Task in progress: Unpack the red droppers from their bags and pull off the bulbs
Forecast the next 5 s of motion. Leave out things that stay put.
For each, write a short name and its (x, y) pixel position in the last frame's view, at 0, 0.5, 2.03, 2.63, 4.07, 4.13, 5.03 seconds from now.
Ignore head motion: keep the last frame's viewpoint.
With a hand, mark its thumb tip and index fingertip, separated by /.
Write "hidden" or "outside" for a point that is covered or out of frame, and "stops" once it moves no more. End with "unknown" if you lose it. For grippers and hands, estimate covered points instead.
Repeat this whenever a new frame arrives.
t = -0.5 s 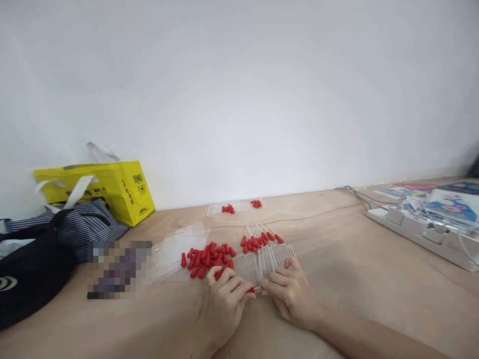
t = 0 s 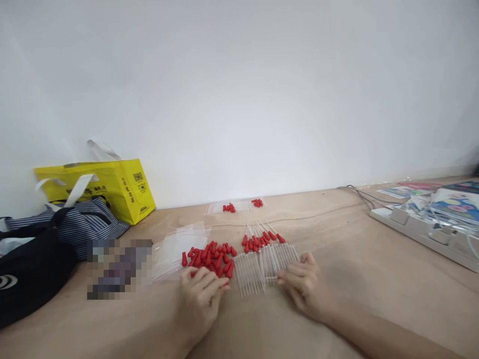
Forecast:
red rubber bulb: (225, 287) (195, 248) hidden hidden hidden hidden hidden
clear dropper tube: (275, 278) (287, 242) (302, 263) hidden (295, 288) (295, 286) (300, 272)
red rubber bulb: hidden hidden hidden (268, 235) (249, 261) (247, 261) (255, 269)
clear dropper tube: hidden hidden hidden (260, 229) (234, 267) (233, 267) (239, 272)
left hand: (232, 285)/(236, 288) (196, 253)/(197, 243) (181, 248)/(187, 248) (198, 252)/(201, 251) (226, 269)/(232, 271) (225, 268)/(231, 271) (229, 271)/(232, 278)
right hand: (283, 281)/(279, 287) (297, 254)/(283, 247) (276, 223)/(278, 220) (261, 240)/(267, 239) (301, 291)/(310, 308) (300, 289)/(308, 306) (262, 286)/(260, 270)

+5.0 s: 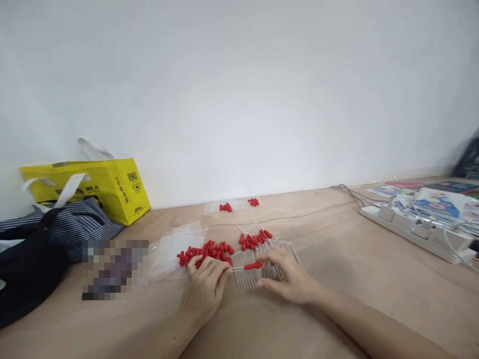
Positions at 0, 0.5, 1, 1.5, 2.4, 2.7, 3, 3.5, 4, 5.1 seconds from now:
red rubber bulb: (252, 266) (257, 259) (247, 284) (248, 291) (190, 247) (191, 251) (183, 256) hidden hidden hidden
clear dropper tube: (237, 269) (249, 278) (257, 284) (257, 291) (281, 239) (277, 245) (284, 253) hidden hidden hidden
red rubber bulb: hidden hidden hidden hidden hidden hidden hidden (264, 235) (265, 255) (308, 235)
clear dropper tube: hidden hidden hidden hidden hidden hidden hidden (258, 228) hidden (215, 250)
left hand: (227, 268)/(230, 275) (244, 290)/(247, 305) (247, 289)/(252, 276) (244, 289)/(241, 302) (193, 249)/(191, 243) (200, 249)/(194, 248) (192, 247)/(191, 248) (191, 247)/(191, 249) (223, 263)/(227, 250) (206, 258)/(211, 258)
right hand: (259, 282)/(257, 266) (253, 274)/(247, 286) (256, 282)/(253, 284) (259, 288)/(259, 295) (287, 243)/(280, 245) (281, 249)/(275, 251) (284, 242)/(279, 244) (265, 233)/(270, 239) (268, 256)/(267, 257) (305, 237)/(309, 244)

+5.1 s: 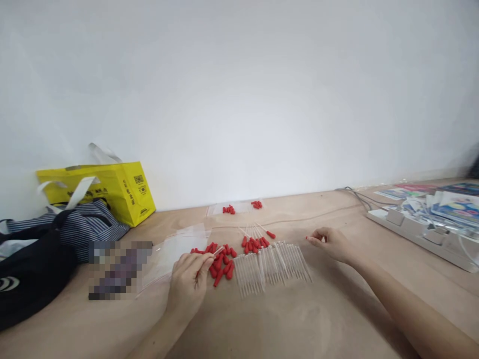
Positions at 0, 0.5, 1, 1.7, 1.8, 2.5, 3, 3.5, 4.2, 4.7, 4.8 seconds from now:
red rubber bulb: (311, 238) (308, 256) (295, 250) stops
clear dropper tube: (218, 252) (222, 258) (239, 267) (239, 277) hidden hidden hidden hidden hidden hidden hidden
red rubber bulb: (271, 234) (271, 234) (271, 234) (271, 234) (271, 234) (270, 242) (266, 288) (266, 297) (299, 241) (300, 247) (300, 245)
clear dropper tube: (261, 227) (261, 227) (261, 227) (261, 227) (261, 227) (260, 234) (252, 288) (253, 296) (239, 252) (240, 274) hidden
left hand: (208, 261)/(213, 261) (221, 268)/(223, 268) (239, 265)/(242, 255) (250, 302)/(241, 284) (250, 301)/(240, 284) (237, 271)/(239, 266) (244, 288)/(247, 290) (242, 295)/(245, 300) (236, 255)/(242, 260) (244, 262)/(248, 253) (246, 259)/(247, 253)
right hand: (309, 241)/(313, 248) (304, 250)/(307, 257) (289, 243)/(293, 249) (287, 234)/(287, 238) (278, 233)/(280, 236) (271, 245)/(272, 248) (267, 287)/(262, 285) (271, 299)/(267, 302) (297, 238)/(301, 247) stops

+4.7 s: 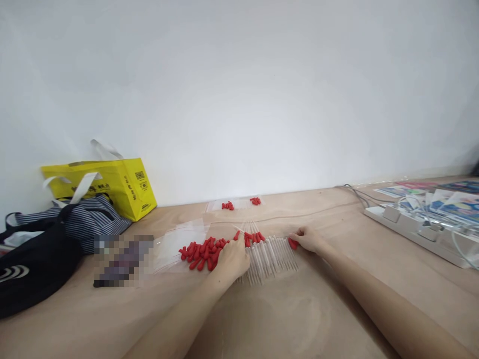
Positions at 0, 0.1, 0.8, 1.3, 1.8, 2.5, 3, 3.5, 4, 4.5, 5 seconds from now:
red rubber bulb: hidden (246, 237) (245, 226) (232, 252) (234, 271) (227, 279) (187, 259) (186, 260) hidden hidden hidden
clear dropper tube: hidden hidden hidden (248, 253) (248, 270) (253, 272) (277, 248) (276, 251) hidden hidden hidden
red rubber bulb: (237, 235) (237, 235) (237, 235) (237, 235) (237, 235) (237, 235) (237, 235) (237, 235) (235, 232) (231, 242) (235, 275)
clear dropper tube: hidden hidden hidden hidden (238, 226) (238, 226) (238, 226) (238, 226) (241, 225) (243, 234) (250, 273)
left hand: (240, 255)/(244, 247) (242, 253)/(243, 247) (245, 227)/(249, 229) (228, 253)/(231, 251) (241, 275)/(241, 273) (228, 277)/(231, 283) (189, 261)/(188, 257) (194, 268)/(184, 266) (236, 233)/(229, 238) (228, 244)/(228, 246) (238, 275)/(241, 276)
right hand: (290, 235)/(297, 244) (290, 234)/(296, 244) (295, 225)/(295, 236) (257, 261)/(251, 254) (257, 271)/(255, 273) (265, 270)/(264, 273) (280, 245)/(276, 249) (276, 250)/(276, 255) (281, 240)/(280, 241) (274, 247)/(270, 240) (255, 272)/(250, 273)

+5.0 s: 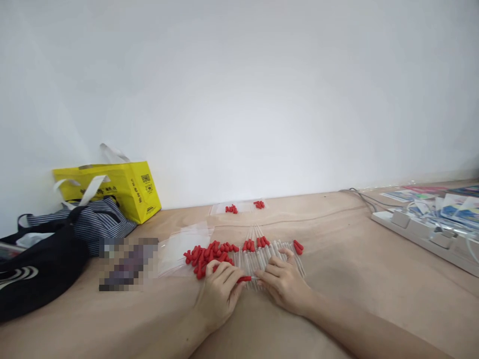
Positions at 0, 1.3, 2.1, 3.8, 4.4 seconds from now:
red rubber bulb: (244, 279) (229, 262) (201, 260) hidden hidden
clear dropper tube: (257, 277) (284, 242) (285, 255) hidden hidden
red rubber bulb: hidden (246, 243) (246, 243) (236, 226) (244, 278)
clear dropper tube: hidden hidden (248, 232) (241, 212) (257, 275)
left hand: (244, 280)/(246, 280) (223, 268)/(231, 262) (207, 260)/(200, 262) (238, 220)/(237, 221) (246, 278)/(246, 279)
right hand: (261, 277)/(256, 277) (290, 246)/(281, 247) (288, 252)/(285, 254) (299, 238)/(299, 245) (259, 278)/(255, 269)

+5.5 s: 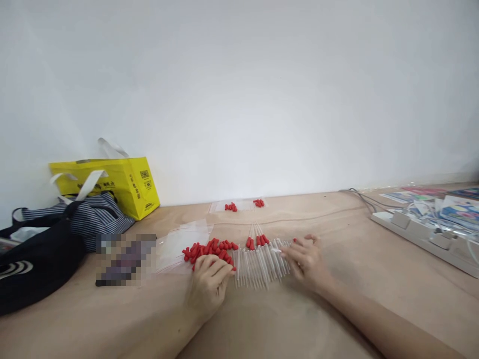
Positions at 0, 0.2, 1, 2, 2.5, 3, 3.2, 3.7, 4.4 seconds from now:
red rubber bulb: (232, 268) (236, 260) (247, 242) (270, 253) (295, 235) stops
clear dropper tube: (278, 250) (294, 235) (292, 237) hidden hidden hidden hidden hidden hidden
dropper with red bulb: (249, 241) (249, 241) hidden hidden (248, 237) (243, 231) (241, 228) (248, 274) (251, 287)
left hand: (234, 270)/(237, 274) (234, 262)/(241, 260) (247, 252)/(249, 246) (264, 252)/(262, 250) (251, 238)/(247, 244) unknown
right hand: (283, 254)/(277, 257) (297, 233)/(290, 234) (295, 238)/(291, 236) (274, 242)/(274, 250) (301, 235)/(300, 239) (300, 231)/(300, 239) (300, 229)/(298, 233) (259, 271)/(252, 269) (265, 284)/(260, 288)

